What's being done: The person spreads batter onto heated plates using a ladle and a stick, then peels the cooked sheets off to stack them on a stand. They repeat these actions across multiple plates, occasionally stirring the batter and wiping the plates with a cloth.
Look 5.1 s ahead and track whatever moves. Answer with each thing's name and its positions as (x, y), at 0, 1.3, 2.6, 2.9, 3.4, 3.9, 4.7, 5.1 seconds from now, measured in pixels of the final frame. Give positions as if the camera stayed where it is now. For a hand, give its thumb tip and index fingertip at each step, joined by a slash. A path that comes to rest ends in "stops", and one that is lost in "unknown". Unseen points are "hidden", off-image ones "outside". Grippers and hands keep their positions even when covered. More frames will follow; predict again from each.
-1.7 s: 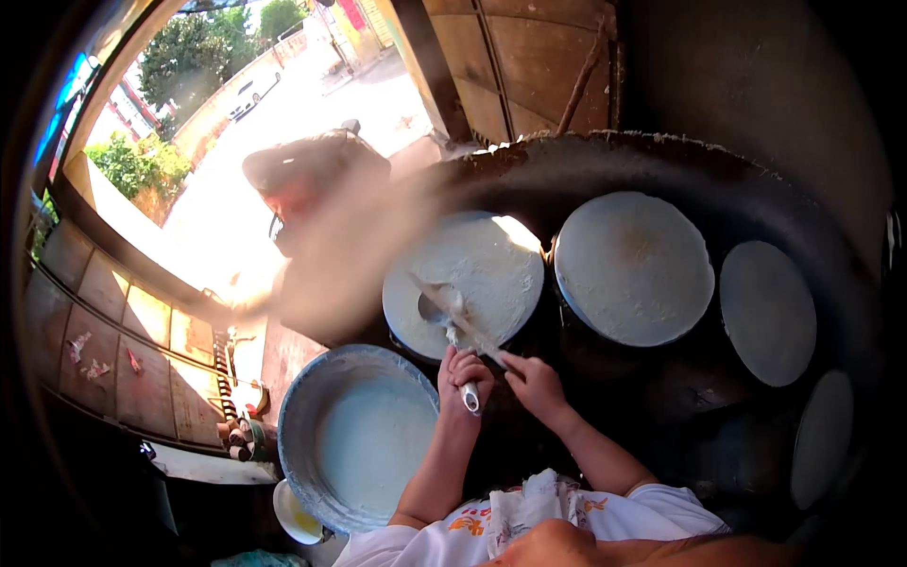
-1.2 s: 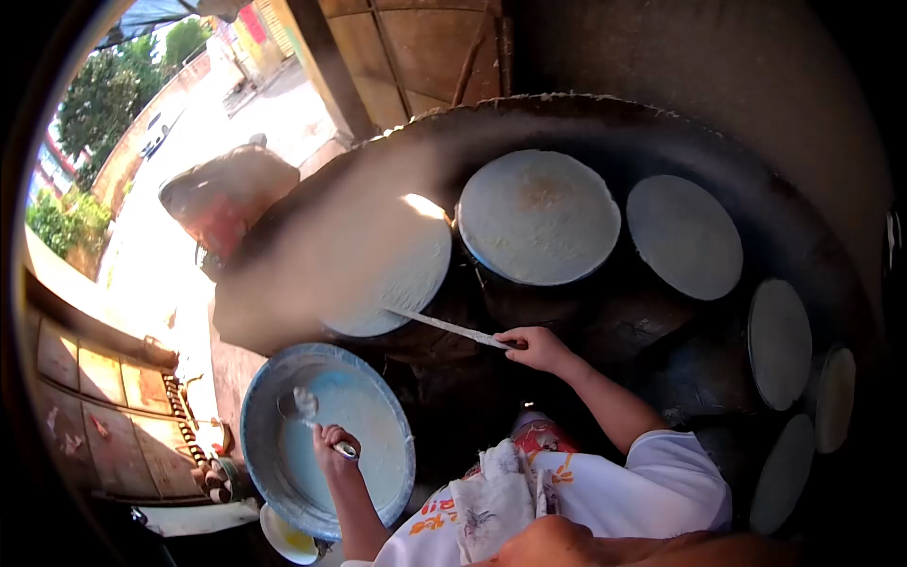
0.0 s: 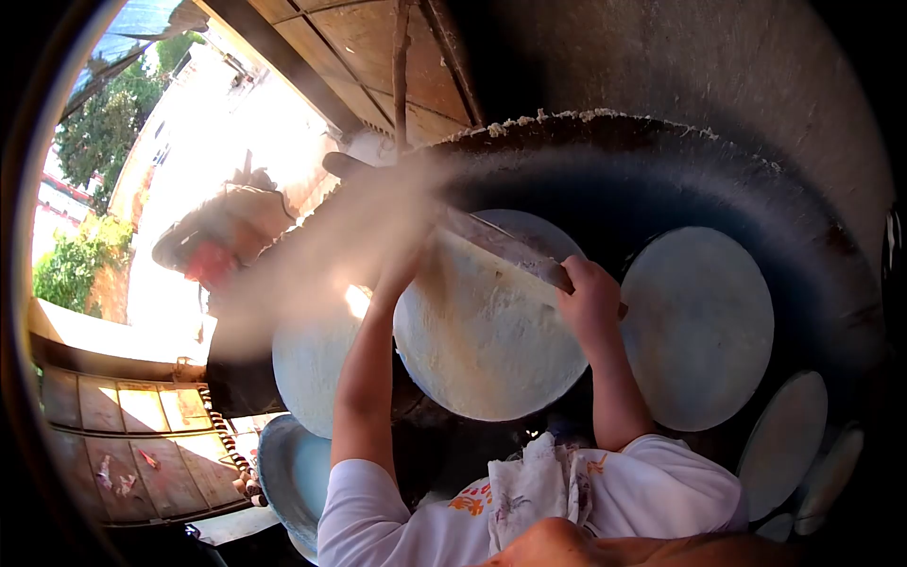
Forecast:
flat wooden spreading stick: (475, 234) (489, 304) (337, 491) (332, 511) (426, 481) (510, 386) (459, 415) (612, 516)
left hand: (425, 242)/(425, 231) (392, 399)/(393, 384) outside outside/(394, 565) (367, 504)/(367, 495) (409, 491)/(407, 479) (394, 491)/(395, 480) (493, 492)/(499, 481)
right hand: (561, 276)/(568, 273) (522, 364)/(525, 342) (357, 495)/(361, 492) (352, 518)/(358, 518) (460, 529)/(457, 508) (549, 443)/(551, 423) (517, 456)/(519, 439) (602, 561)/(616, 548)

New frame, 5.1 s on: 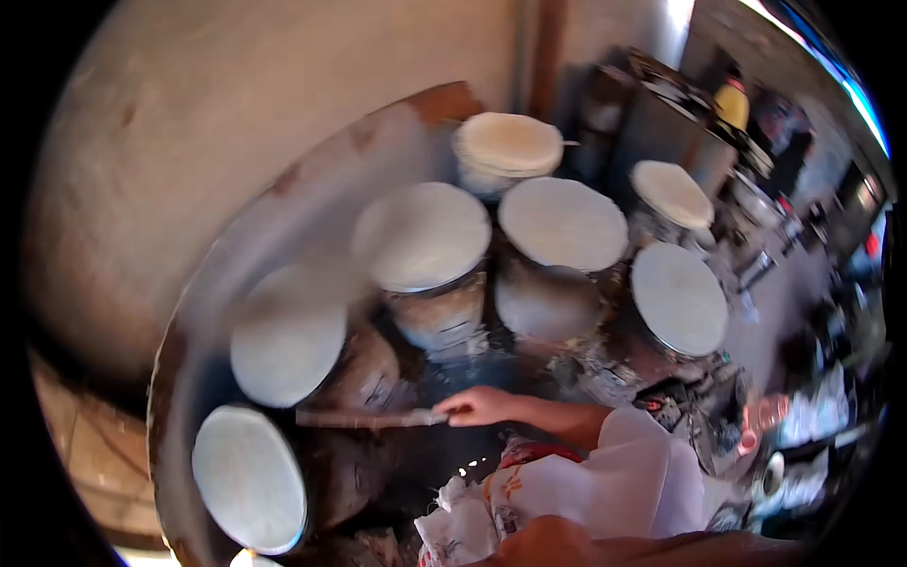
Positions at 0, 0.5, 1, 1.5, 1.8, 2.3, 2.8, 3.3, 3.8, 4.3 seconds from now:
flat wooden spreading stick: (380, 418) (668, 246) (395, 400) (331, 491) (284, 433) (262, 456) (238, 427) (236, 494) (200, 368) (541, 161)
thin round pancake sheet: (249, 478) (249, 478) (249, 478) (247, 514) (215, 509) (241, 512) (214, 513) (242, 515) (280, 480) (428, 263)
left hand: (390, 517)/(386, 510) (591, 303)/(589, 290) (403, 444)/(388, 435) (300, 527)/(282, 527) (234, 530)/(228, 529) (289, 531)/(278, 524) (236, 541)/(227, 534) (291, 540)/(273, 528) (224, 525)/(218, 514) (413, 172)/(403, 170)
right hand: (456, 423)/(442, 410) (676, 294)/(679, 286) (467, 387)/(448, 377) (383, 448)/(363, 446) (352, 415)/(337, 409) (309, 435)/(297, 429) (296, 420)/(284, 412) (271, 466)/(264, 465) (261, 416)/(270, 425) (525, 241)/(545, 236)

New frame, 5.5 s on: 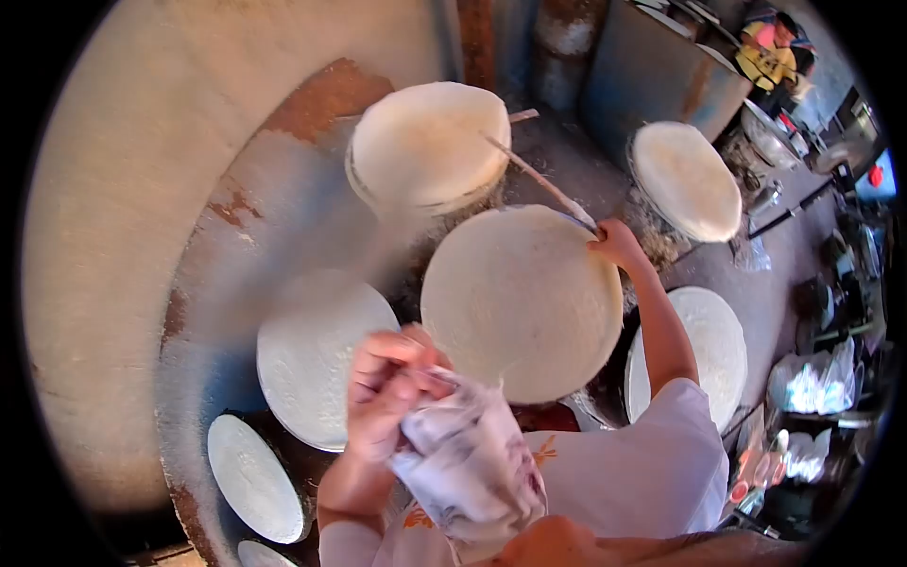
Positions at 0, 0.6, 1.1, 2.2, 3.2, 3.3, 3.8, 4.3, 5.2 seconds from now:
flat wooden spreading stick: (547, 186) (527, 222) (475, 266) (765, 195) outside outside outside outside hidden
thin round pancake sheet: (520, 302) (521, 313) (508, 328) (681, 179) hidden hidden hidden hidden hidden
left hand: (415, 396)/(421, 360) (480, 489)/(472, 501) (414, 257)/(402, 240) (675, 236)/(672, 229) unknown
right hand: (591, 243)/(605, 240) (610, 272)/(615, 272) (632, 347)/(636, 330) (741, 228)/(739, 218) outside outside outside outside unknown

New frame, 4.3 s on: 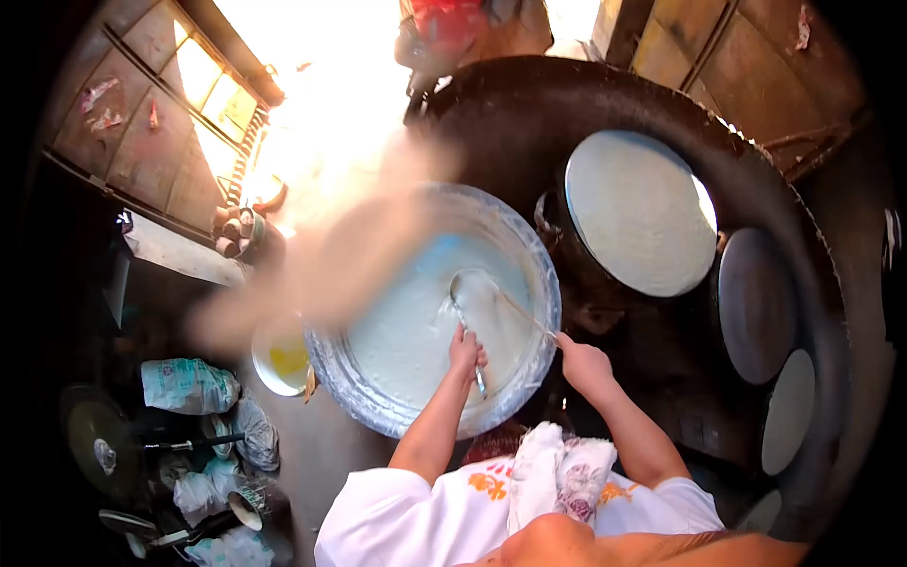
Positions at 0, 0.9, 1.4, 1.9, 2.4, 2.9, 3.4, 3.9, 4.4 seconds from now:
metal ladle: (463, 326) (304, 82) (625, 313) (836, 387) (809, 355) (794, 291) (788, 278) (797, 300) (805, 333)
flat wooden spreading stick: (527, 316) (703, 278) (661, 354) (766, 415) (774, 390) (800, 347) (794, 335) (794, 308) (790, 305)
left hand: (472, 334)/(464, 322) (172, 318)/(274, 489) (609, 307)/(585, 349) (819, 362)/(811, 370) (797, 348)/(799, 330) (772, 294)/(779, 277) (769, 284)/(771, 268) (784, 293)/(780, 312) (801, 338)/(800, 362)
right hand: (567, 356)/(561, 348) (710, 418)/(678, 356) (663, 427)/(652, 403) (729, 447)/(738, 441) (746, 415)/(761, 408) (770, 384)/(778, 376) (767, 372)/(774, 362) (775, 353)/(779, 341) (784, 343)/(783, 334)

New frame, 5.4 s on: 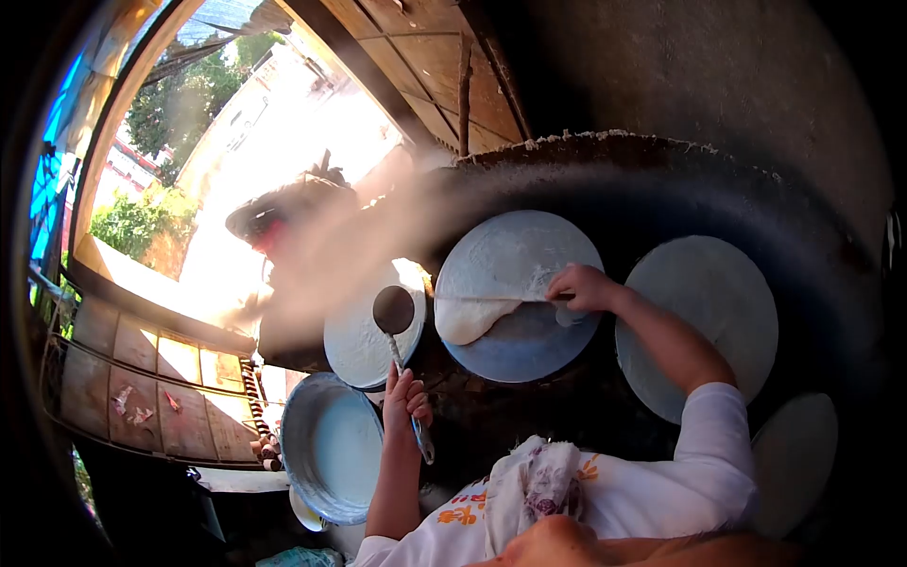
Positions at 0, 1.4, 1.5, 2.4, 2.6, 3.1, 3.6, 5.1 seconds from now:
metal ladle: (397, 357) (320, 415) (318, 417) (446, 374) (472, 362) (487, 327) (474, 372) hidden
flat wooden spreading stick: (507, 298) (483, 379) (500, 364) (562, 356) (580, 354) (552, 352) (503, 345) hidden
left hand: (404, 372)/(397, 355) (320, 421)/(315, 419) (317, 428)/(316, 412) (442, 389)/(446, 364) (456, 373)/(457, 372) (485, 321)/(469, 342) (475, 368)/(460, 386) unknown
right hand: (566, 304)/(548, 300) (472, 398)/(482, 391) (483, 384)/(492, 377) (571, 400)/(574, 383) (578, 399)/(585, 381) (568, 385)/(573, 372) (532, 398)/(541, 381) outside

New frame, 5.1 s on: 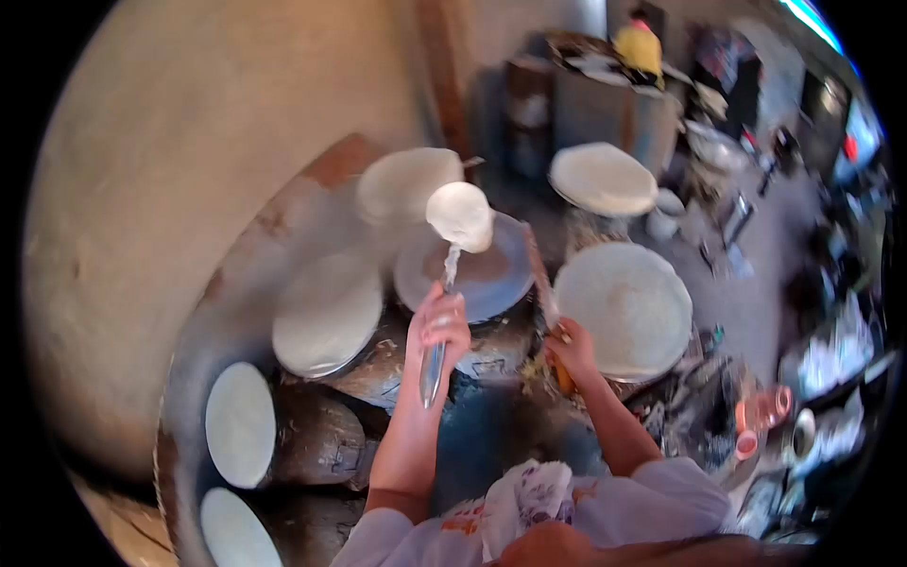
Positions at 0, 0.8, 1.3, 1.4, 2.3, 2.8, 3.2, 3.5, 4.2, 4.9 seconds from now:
metal ladle: (449, 276) (465, 229) (419, 232) (415, 235) (431, 272) (461, 298) (467, 302) (415, 292) (358, 274) (294, 319)
flat wooden spreading stick: (544, 295) (523, 245) (478, 243) (474, 238) (473, 243) (469, 247) (462, 244) (474, 250) (431, 285) (439, 337)
left hand: (435, 288)/(423, 314) (469, 238)/(472, 225) (417, 254)/(418, 236) (413, 259)/(413, 241) (442, 306)/(431, 286) (465, 328)/(455, 306) (468, 337)/(457, 316) (432, 314)/(415, 304) (365, 293)/(353, 271) (312, 343)/(295, 321)
right hand: (546, 342)/(552, 325) (519, 294)/(518, 280) (490, 284)/(487, 273) (491, 279)/(486, 267) (508, 257)/(500, 253) (509, 244)/(499, 240) (513, 250)/(502, 248) (532, 254)/(519, 251) (469, 334)/(467, 320) (450, 360)/(455, 353)

